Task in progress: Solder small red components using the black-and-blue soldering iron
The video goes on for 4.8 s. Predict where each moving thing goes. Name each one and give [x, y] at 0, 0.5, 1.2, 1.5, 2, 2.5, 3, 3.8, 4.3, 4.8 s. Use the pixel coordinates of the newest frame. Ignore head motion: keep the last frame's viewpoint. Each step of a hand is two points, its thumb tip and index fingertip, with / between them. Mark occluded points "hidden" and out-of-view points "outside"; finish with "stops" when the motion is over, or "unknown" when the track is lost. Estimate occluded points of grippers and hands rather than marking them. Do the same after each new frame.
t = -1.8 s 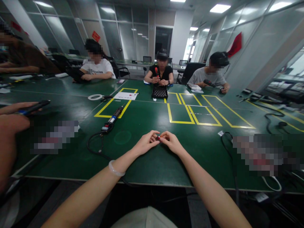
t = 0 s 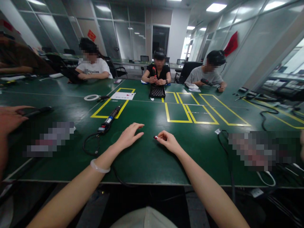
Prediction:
black-and-blue corded soldering iron: [109, 120] [110, 119] [131, 123] [149, 127] [155, 129] [155, 129] [155, 127] [110, 121] [104, 118] [104, 118]
left hand: [143, 133]/[145, 126] [109, 131]/[106, 123] [131, 137]/[128, 126] [149, 142]/[147, 131] [154, 144]/[152, 133] [155, 144]/[153, 133] [155, 141]/[151, 133] [110, 131]/[104, 124] [102, 130]/[100, 124] [104, 125]/[101, 124]

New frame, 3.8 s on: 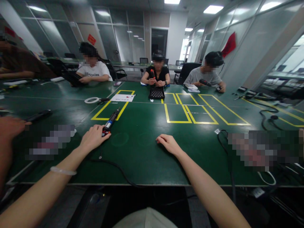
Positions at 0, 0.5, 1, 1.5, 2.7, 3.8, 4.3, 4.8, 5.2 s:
black-and-blue corded soldering iron: [110, 123] [104, 121] [104, 121] [100, 123] [100, 123] [100, 123] [102, 121] [102, 122] [117, 125]
left hand: [110, 133]/[105, 126] [103, 132]/[101, 127] [104, 127]/[101, 126] [153, 132]/[155, 131] [154, 137]/[154, 138] [148, 139]/[150, 137] [105, 130]/[96, 123] [105, 134]/[100, 128] [122, 136]/[116, 130]

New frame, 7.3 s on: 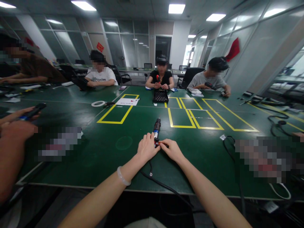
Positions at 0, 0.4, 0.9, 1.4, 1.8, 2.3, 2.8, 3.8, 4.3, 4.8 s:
black-and-blue corded soldering iron: [156, 132] [156, 132] [129, 129] [108, 125] stops
left hand: [159, 144]/[154, 134] [157, 144]/[152, 133] [129, 141]/[125, 131] [110, 134]/[104, 127] [109, 135]/[108, 131] [113, 131]/[112, 129] [159, 140]/[161, 138] [159, 145]/[159, 144] [118, 132]/[114, 124] [109, 137]/[104, 130]

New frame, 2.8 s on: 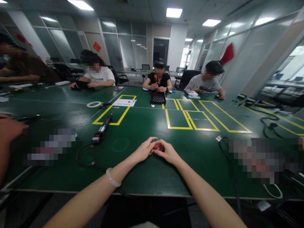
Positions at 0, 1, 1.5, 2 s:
left hand: [157, 142]/[158, 140] [156, 147]/[156, 146] [114, 134]/[110, 126] [105, 140]/[100, 132]

